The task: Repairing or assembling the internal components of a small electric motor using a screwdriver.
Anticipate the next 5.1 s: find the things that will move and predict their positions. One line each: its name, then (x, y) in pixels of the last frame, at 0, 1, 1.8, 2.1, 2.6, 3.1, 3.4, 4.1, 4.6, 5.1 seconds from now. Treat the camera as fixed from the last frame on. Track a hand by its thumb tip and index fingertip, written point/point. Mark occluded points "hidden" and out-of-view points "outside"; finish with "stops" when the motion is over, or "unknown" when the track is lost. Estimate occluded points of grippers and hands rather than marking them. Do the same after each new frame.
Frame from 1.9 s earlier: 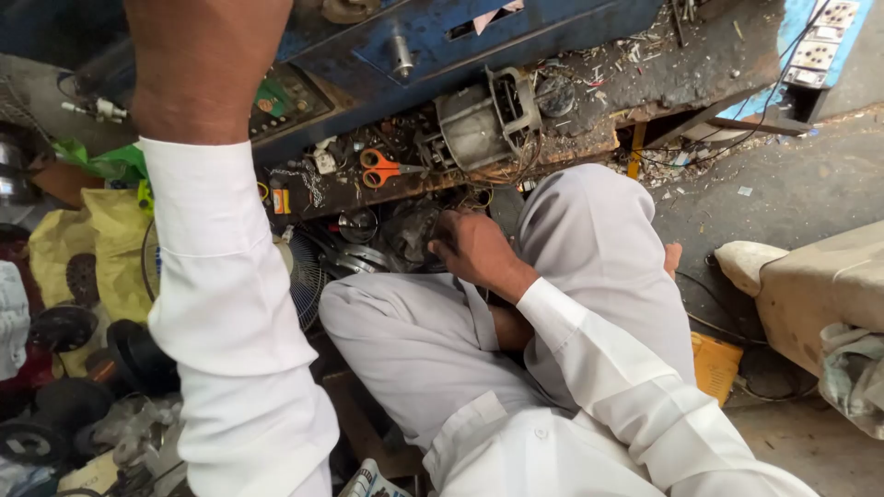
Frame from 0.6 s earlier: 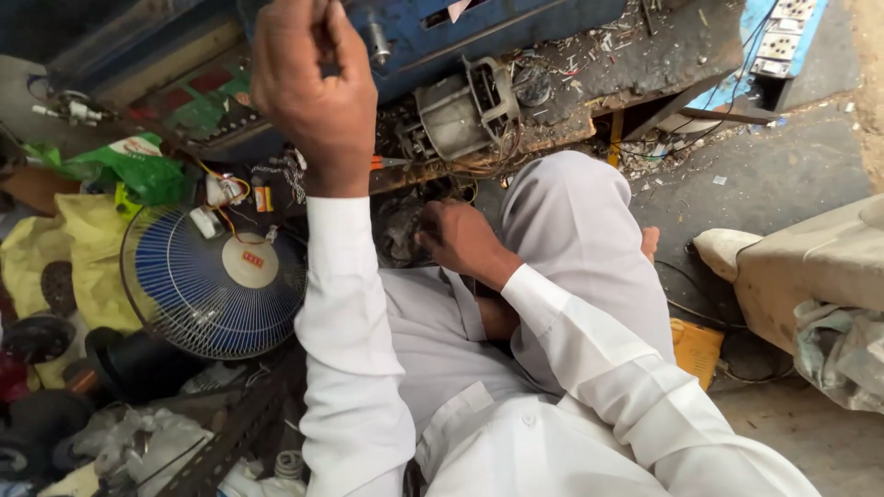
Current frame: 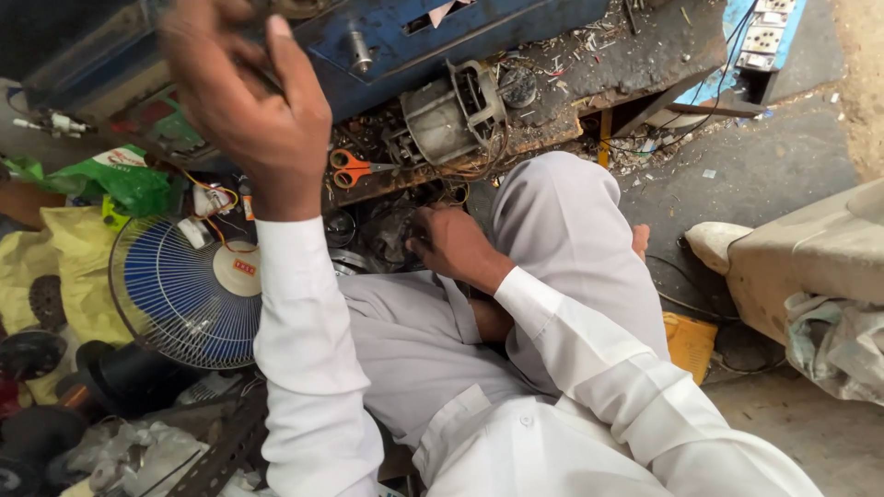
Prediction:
left hand: (276, 26)/outside outside unknown
right hand: (413, 245)/(418, 224) (413, 249)/(424, 227) (414, 246)/(420, 225) (422, 245)/(427, 225) (460, 250)/(454, 220) (437, 238)/(436, 223) (430, 234)/(434, 220) (435, 221)/(430, 200) (366, 276)/(376, 227) (403, 224)/(403, 207)

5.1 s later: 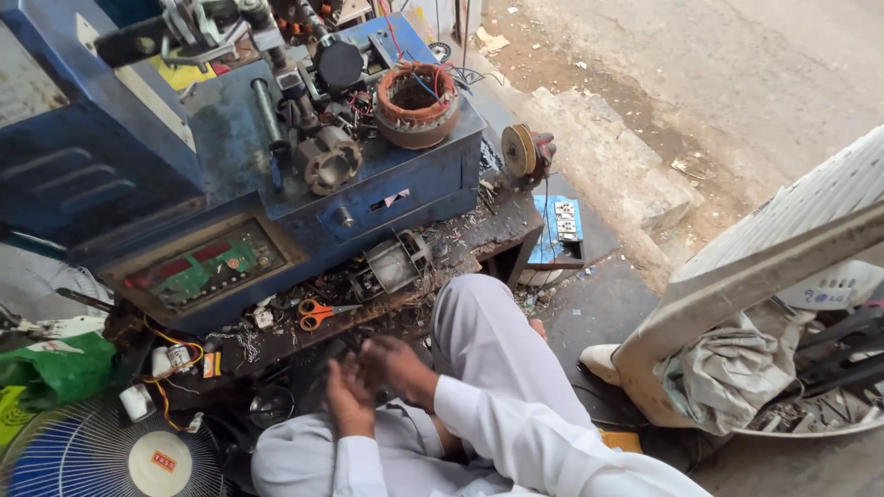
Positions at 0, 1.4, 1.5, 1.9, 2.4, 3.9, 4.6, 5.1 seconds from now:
blue-handled screwdriver-like tool: (274, 168) (274, 168) (274, 168) (274, 168) (299, 168) (347, 208) (341, 191) (350, 196)
left hand: (321, 365)/(348, 354) (377, 375)/(374, 367) (383, 375)/(381, 366) (390, 367)/(387, 361) (303, 181)/(288, 171) (358, 222)/(346, 205) (357, 205)/(347, 211) (358, 212)/(347, 213)
right hand: (370, 343)/(364, 343) (395, 383)/(399, 373) (394, 386)/(396, 376) (395, 383)/(397, 368) (389, 385)/(385, 368) (368, 382)/(371, 369) (368, 390)/(370, 373) (368, 399)/(370, 380)

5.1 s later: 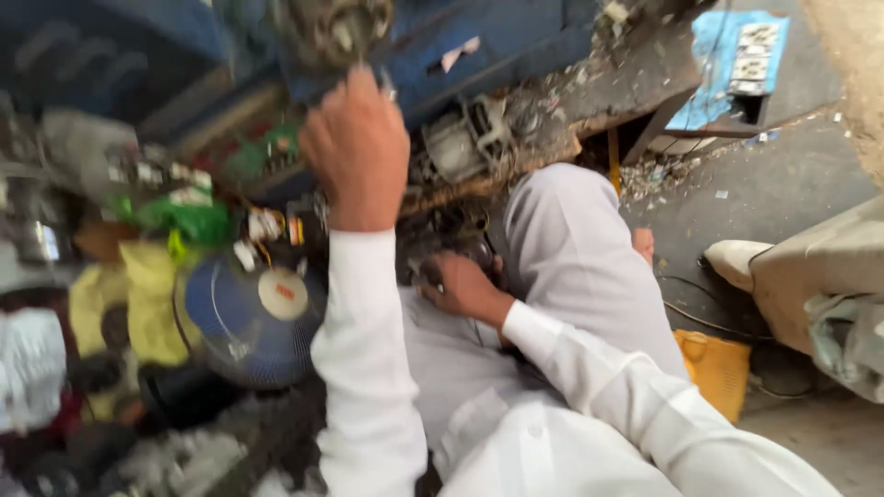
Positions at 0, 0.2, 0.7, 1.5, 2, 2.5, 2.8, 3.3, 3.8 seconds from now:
blue-handled screwdriver-like tool: (370, 69) (364, 91) (369, 65) (353, 72) (365, 85) (377, 98) (409, 232) (402, 311) (365, 316)
left hand: (380, 102)/(364, 104) (385, 104)/(369, 100) (381, 92)/(369, 90) (370, 112)/(367, 123) (374, 118)/(366, 123) (387, 117)/(374, 102) (417, 251)/(402, 236) (401, 322)/(392, 311) (386, 311)/(394, 307)
right hand: (421, 293)/(427, 272) (424, 299)/(429, 278) (427, 300)/(430, 273) (427, 298)/(433, 275) (426, 309)/(430, 282) (417, 308)/(426, 282) (420, 276)/(428, 238) (437, 266)/(441, 276) (425, 313)/(432, 307)

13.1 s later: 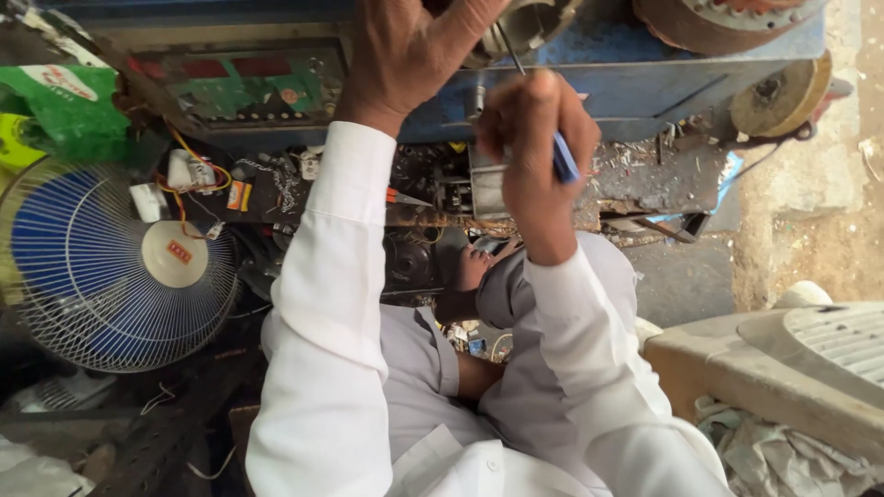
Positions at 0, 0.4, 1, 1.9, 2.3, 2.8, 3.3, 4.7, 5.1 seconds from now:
blue-handled screwdriver-like tool: (541, 117) (548, 134) (555, 133) (566, 120) (537, 145) (533, 135) (568, 115) (508, 165) (542, 151)
bare metal stator core: hidden (523, 27) outside outside (530, 5) outside (527, 10) (527, 23) (511, 29)
right hand: (544, 83)/(497, 115) (554, 99)/(501, 117) (565, 96)/(505, 102) (566, 101)/(520, 131) (552, 106)/(513, 139) (540, 103)/(495, 130) (565, 89)/(518, 104) (515, 123)/(494, 128) (502, 131)/(490, 138)

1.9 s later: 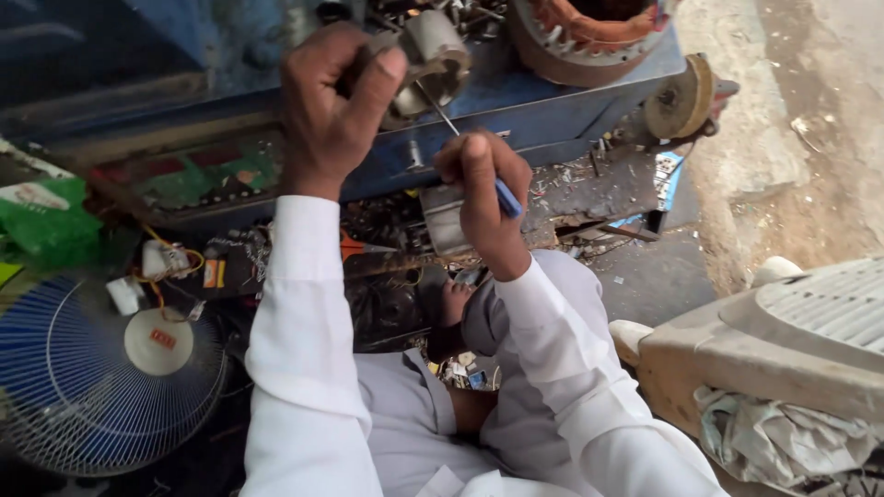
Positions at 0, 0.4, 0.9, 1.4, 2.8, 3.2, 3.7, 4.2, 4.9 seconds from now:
blue-handled screwdriver-like tool: (477, 159) (459, 184) (453, 177) (480, 153) (435, 208) (463, 189) (451, 201) (450, 199) (433, 201)
bare metal stator core: (421, 66) (423, 72) (416, 66) (423, 75) (427, 84) (414, 92) (417, 93) (409, 102) (410, 93)
left hand: (395, 64)/(380, 82) (389, 66)/(364, 96) (378, 61)/(373, 87) (381, 74)/(380, 83) (373, 71)/(372, 83) (371, 66)/(374, 74) (372, 69)/(370, 85) (365, 75)/(373, 78) (351, 78)/(355, 91)
right hand: (468, 146)/(444, 175) (459, 151)/(440, 182) (447, 151)/(423, 177) (468, 134)/(438, 152) (430, 172)/(416, 178) (422, 180)/(416, 187) (417, 183)/(404, 200) (415, 168)/(421, 172) (404, 170)/(404, 171)

